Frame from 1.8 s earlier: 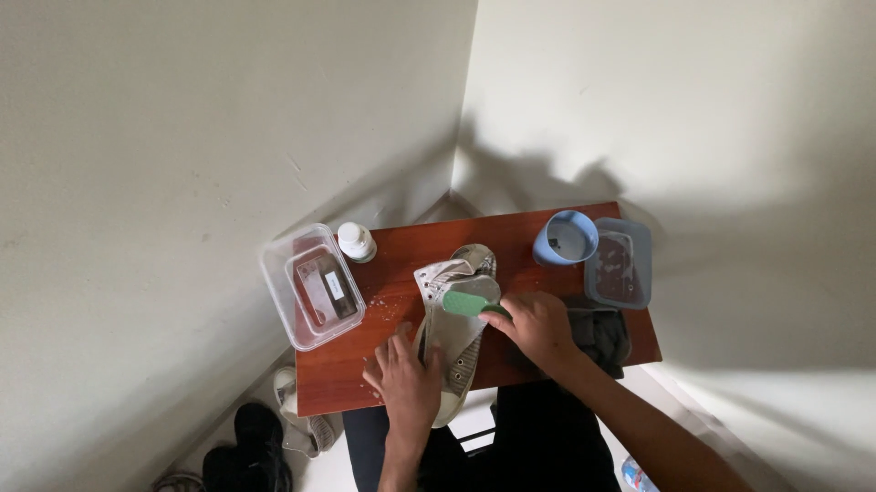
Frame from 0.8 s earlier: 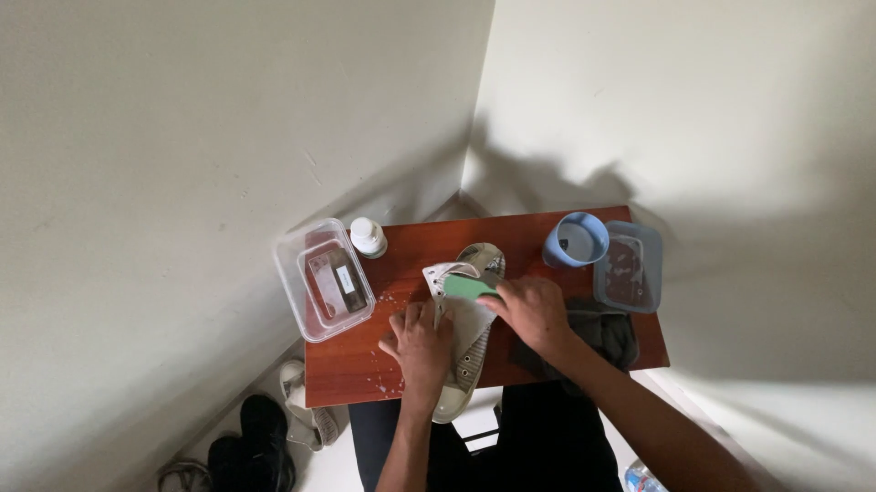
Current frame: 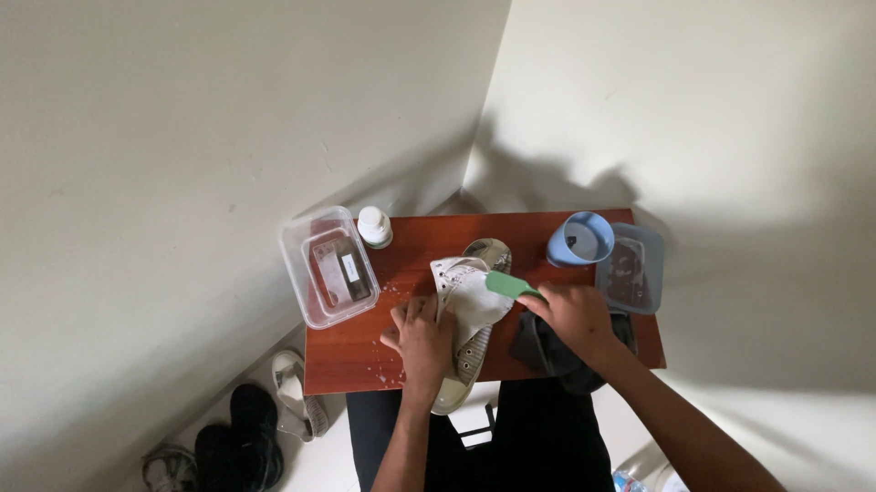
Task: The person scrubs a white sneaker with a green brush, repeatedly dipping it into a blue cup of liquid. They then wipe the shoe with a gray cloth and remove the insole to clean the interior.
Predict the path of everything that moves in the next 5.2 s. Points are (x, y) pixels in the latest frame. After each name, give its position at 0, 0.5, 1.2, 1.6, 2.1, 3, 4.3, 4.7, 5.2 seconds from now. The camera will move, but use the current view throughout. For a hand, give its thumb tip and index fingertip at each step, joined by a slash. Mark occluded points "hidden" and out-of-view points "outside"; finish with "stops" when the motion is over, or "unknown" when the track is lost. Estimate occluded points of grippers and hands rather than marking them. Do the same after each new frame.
green scrub brush: (513, 287) (511, 285) (470, 291) (495, 302) (508, 287) (516, 278) (503, 279) (478, 281) (465, 275)
left hand: (450, 310)/(441, 303) (450, 311)/(440, 306) (451, 312)/(443, 308) (449, 312)/(443, 308) (452, 311)/(438, 302) (457, 313)/(454, 312) (470, 294)/(464, 289) (459, 302)/(426, 286) (461, 308)/(436, 299)
right hand: (522, 300)/(554, 309) (522, 302)/(552, 302) (479, 306)/(508, 302) (505, 316)/(538, 317) (502, 306)/(520, 276) (513, 295)/(515, 302) (506, 296)/(506, 304) (487, 289)/(506, 283) (473, 285)/(501, 286)

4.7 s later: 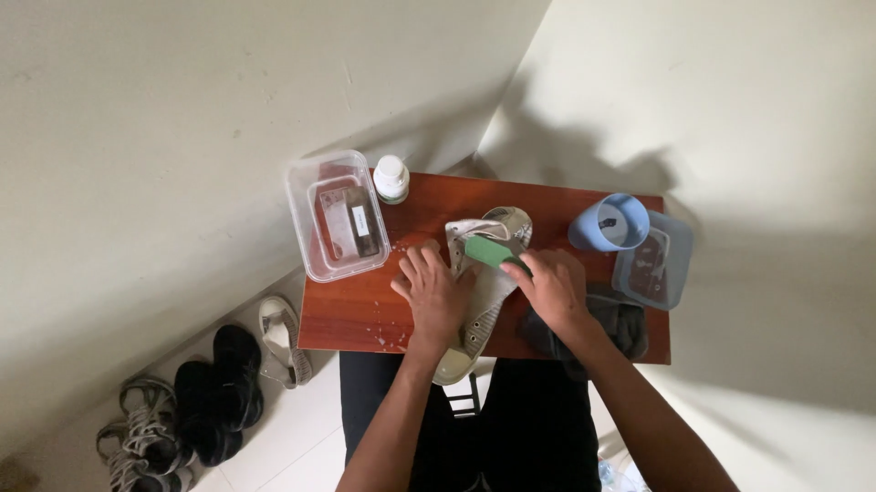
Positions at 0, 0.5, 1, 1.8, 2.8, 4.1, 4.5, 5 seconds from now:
green scrub brush: (494, 254) (481, 246) (488, 244) (498, 256) (557, 294) (508, 262) (479, 313) (499, 330)
left hand: (472, 273)/(439, 252) (473, 280)/(448, 267) stops
right hand: (503, 263)/(524, 260) (489, 257)/(519, 262) (494, 257)/(522, 260) (506, 271)/(533, 270) (567, 307)/(597, 313) (518, 279)/(546, 280) (491, 322)/(522, 328) (511, 332)/(547, 351)

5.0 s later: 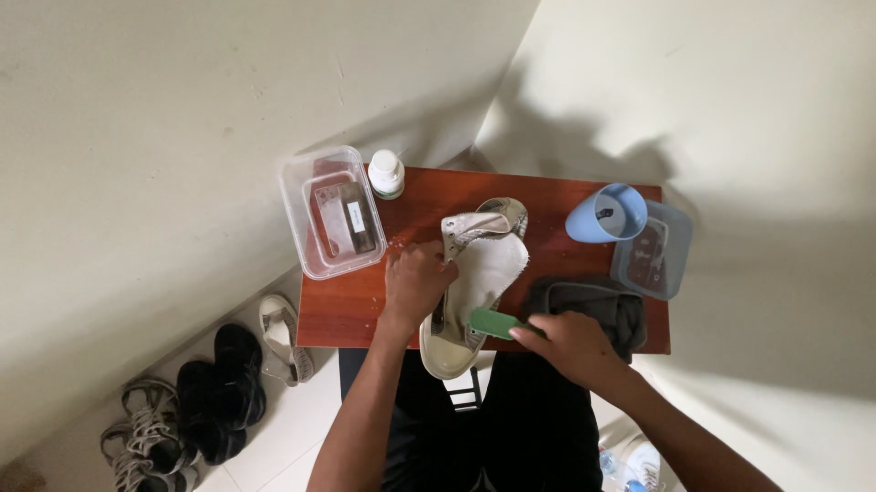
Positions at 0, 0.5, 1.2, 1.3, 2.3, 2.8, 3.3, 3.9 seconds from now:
green scrub brush: (498, 325) (492, 284) (529, 272) (533, 269) (489, 281) (518, 292) (659, 226) hidden
left hand: (461, 268)/(443, 267) (450, 304)/(441, 293) (450, 316)/(452, 320) (453, 316)/(452, 325) (450, 304)/(448, 308) (454, 306)/(451, 303) (536, 286)/(537, 270) (620, 262)/(628, 248)
right hand: (510, 328)/(547, 346) (487, 306)/(496, 300) (519, 289)/(516, 307) (515, 290)/(509, 303) (483, 312)/(479, 286) (518, 316)/(515, 321) (693, 256)/(685, 236) (629, 227)/(625, 214)

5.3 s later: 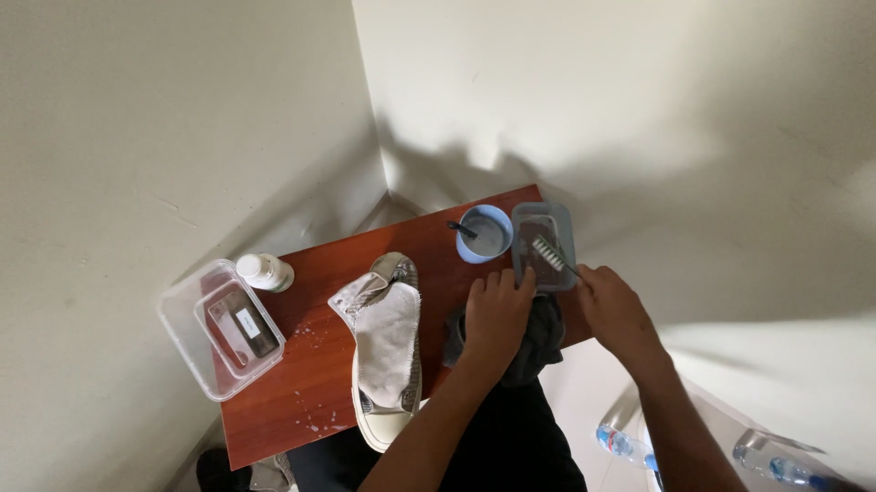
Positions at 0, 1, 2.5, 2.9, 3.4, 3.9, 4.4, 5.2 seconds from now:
green scrub brush: (554, 257) (541, 255) (531, 251) (547, 235) (547, 231) (556, 252) (587, 238) (393, 396)
left hand: (529, 288)/(527, 276) (532, 282)/(529, 285) (533, 281)/(532, 286) (532, 284)/(532, 286) (529, 286)/(529, 290) (530, 300)/(526, 285) (518, 321)/(516, 302) (363, 394)/(375, 375)
right hand: (578, 280)/(571, 276) (546, 274)/(565, 267) (526, 264)/(533, 230) (581, 247)/(566, 237) (591, 227)/(582, 235) (592, 255)/(586, 259) (603, 259)/(592, 252) (395, 383)/(419, 363)

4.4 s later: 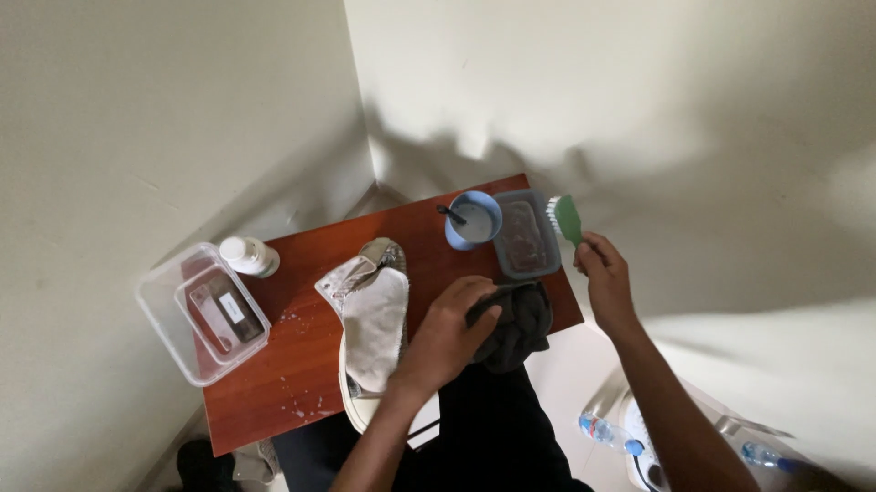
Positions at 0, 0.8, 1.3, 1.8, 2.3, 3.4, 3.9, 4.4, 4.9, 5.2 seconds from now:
green scrub brush: (569, 224) (376, 379) (386, 342) (374, 365) (374, 362) (371, 344) (371, 358) (374, 374) (409, 395) (402, 385)
white high-top sneaker: (372, 332) (368, 335) (368, 333) (369, 333) (368, 335) (367, 333) (368, 333) (366, 335) (354, 346) (353, 347)
left hand: (501, 302)/(499, 283) (346, 378)/(358, 359) (354, 374)/(359, 359) (356, 350)/(356, 330) (353, 344)/(340, 341) (352, 348)/(345, 333) (351, 348)/(344, 335) (341, 344)/(341, 337) (343, 363)/(330, 378) (337, 369)/(328, 387)
right hand: (585, 245)/(575, 238) (378, 367)/(402, 346) (390, 331)/(417, 314) (370, 348)/(393, 328) (371, 346)/(397, 324) (369, 330)/(392, 306) (365, 340)/(395, 322) (374, 362)/(403, 339) (421, 394)/(443, 378) (420, 386)/(440, 378)

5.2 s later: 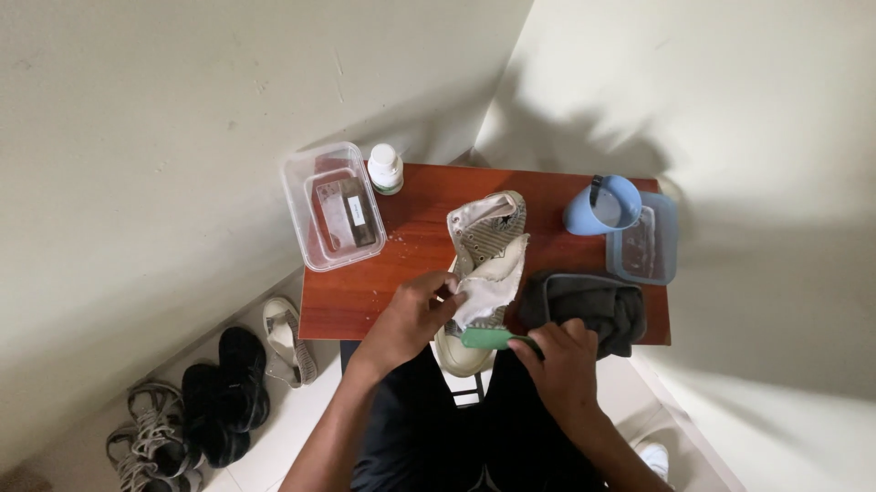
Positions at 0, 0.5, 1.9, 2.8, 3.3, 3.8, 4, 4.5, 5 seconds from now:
green scrub brush: (491, 338) (481, 323) (506, 301) (530, 300) (502, 293) (504, 281) (506, 277) (516, 301) (498, 355)
left hand: (467, 295)/(453, 308) (458, 275)/(452, 265) (457, 269)/(453, 261) (459, 305)/(466, 288) (455, 335)/(453, 298) (462, 325)/(460, 309) (469, 333)/(468, 311) (461, 350)/(456, 324) (472, 330)/(463, 329)
right hand: (511, 344)/(529, 344) (495, 320)/(525, 328) (517, 291)/(551, 300) (495, 324)/(500, 331) (492, 302)/(496, 324) (497, 302)/(495, 320) (496, 303)/(493, 304) (541, 314)/(527, 330) (514, 366)/(526, 350)

